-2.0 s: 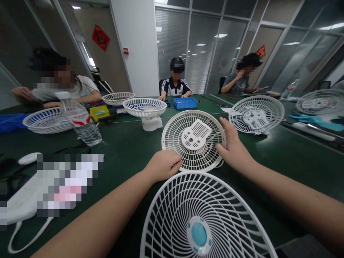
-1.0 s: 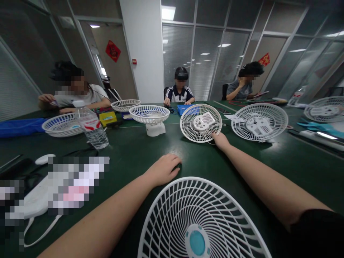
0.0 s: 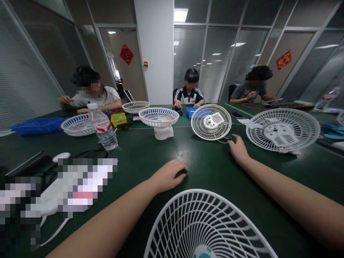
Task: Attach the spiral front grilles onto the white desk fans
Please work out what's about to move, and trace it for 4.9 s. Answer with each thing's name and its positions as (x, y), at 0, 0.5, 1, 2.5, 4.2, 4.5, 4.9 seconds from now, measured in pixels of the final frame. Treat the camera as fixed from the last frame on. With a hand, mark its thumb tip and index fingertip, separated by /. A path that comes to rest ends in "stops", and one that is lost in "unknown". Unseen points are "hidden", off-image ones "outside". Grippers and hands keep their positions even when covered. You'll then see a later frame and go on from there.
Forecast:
white spiral front grille with blue center: (204, 237) (207, 227) (197, 185) (183, 227) hidden (209, 187) (210, 174)
white desk fan with rear grille: (282, 130) (282, 130) (283, 131) (231, 178) hidden hidden hidden
left hand: (184, 176)/(189, 174) (190, 196)/(202, 185) (168, 165)/(171, 156) (172, 183)/(175, 183) unknown
right hand: (229, 140)/(231, 135) (223, 147)/(215, 143) (251, 147)/(260, 150) (255, 149)/(229, 141) unknown

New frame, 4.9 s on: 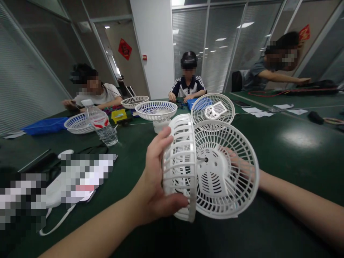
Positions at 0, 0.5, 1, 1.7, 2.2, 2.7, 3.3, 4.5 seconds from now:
white spiral front grille with blue center: (180, 167) (204, 162) stops
left hand: (187, 198)/(172, 135) (196, 210)/(179, 147) (188, 201)/(177, 144) (183, 197)/(179, 144) unknown

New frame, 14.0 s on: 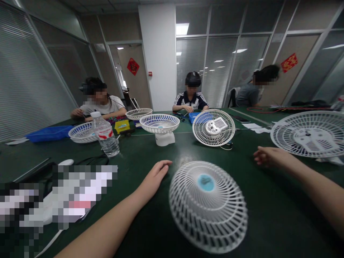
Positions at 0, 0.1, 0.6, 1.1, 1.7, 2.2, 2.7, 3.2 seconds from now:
white spiral front grille with blue center: (207, 203) (185, 210) (187, 216) (188, 220) (183, 169) (185, 172) (190, 170) (192, 168)
cream-white desk fan with cable: (213, 128) (213, 128) (214, 128) (217, 132) (207, 161) (209, 165) (204, 165) (205, 167)
left hand: (168, 166)/(172, 164) (166, 164)/(171, 161) (174, 179)/(178, 170) (173, 180)/(178, 171) (160, 168)/(153, 155) (158, 167)/(153, 157) (163, 170)/(158, 156) (167, 171)/(165, 151)
right hand: (259, 149)/(257, 155) (255, 153)/(253, 155) (228, 138)/(232, 139) (231, 146)/(230, 145) (222, 179)/(216, 179) (224, 193)/(217, 192) (223, 193)/(212, 188) (223, 191)/(209, 185)

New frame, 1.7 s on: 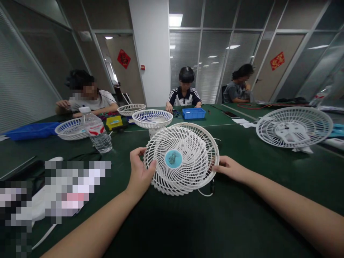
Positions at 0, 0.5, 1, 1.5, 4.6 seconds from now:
white spiral front grille with blue center: (175, 161) (177, 164) (181, 162) (183, 160) (180, 163)
cream-white desk fan with cable: (195, 152) (196, 155) (192, 156) (193, 156) (188, 157)
white desk fan with rear grille: (293, 128) (293, 128) (293, 128) (293, 128) (214, 122)
left hand: (153, 161)/(145, 150) (151, 160)/(145, 151) (156, 162)/(151, 149) (159, 164)/(157, 144) (153, 154)/(162, 151)
right hand: (210, 169)/(205, 169) (211, 180)/(206, 181) (210, 180)/(201, 177) (210, 179)/(199, 174) (219, 136)/(223, 136)

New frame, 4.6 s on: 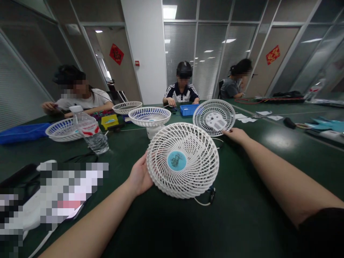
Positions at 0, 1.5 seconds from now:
white desk fan with rear grille: (214, 118) (194, 117)
right hand: (219, 132)/(223, 132) (198, 165)/(198, 148)

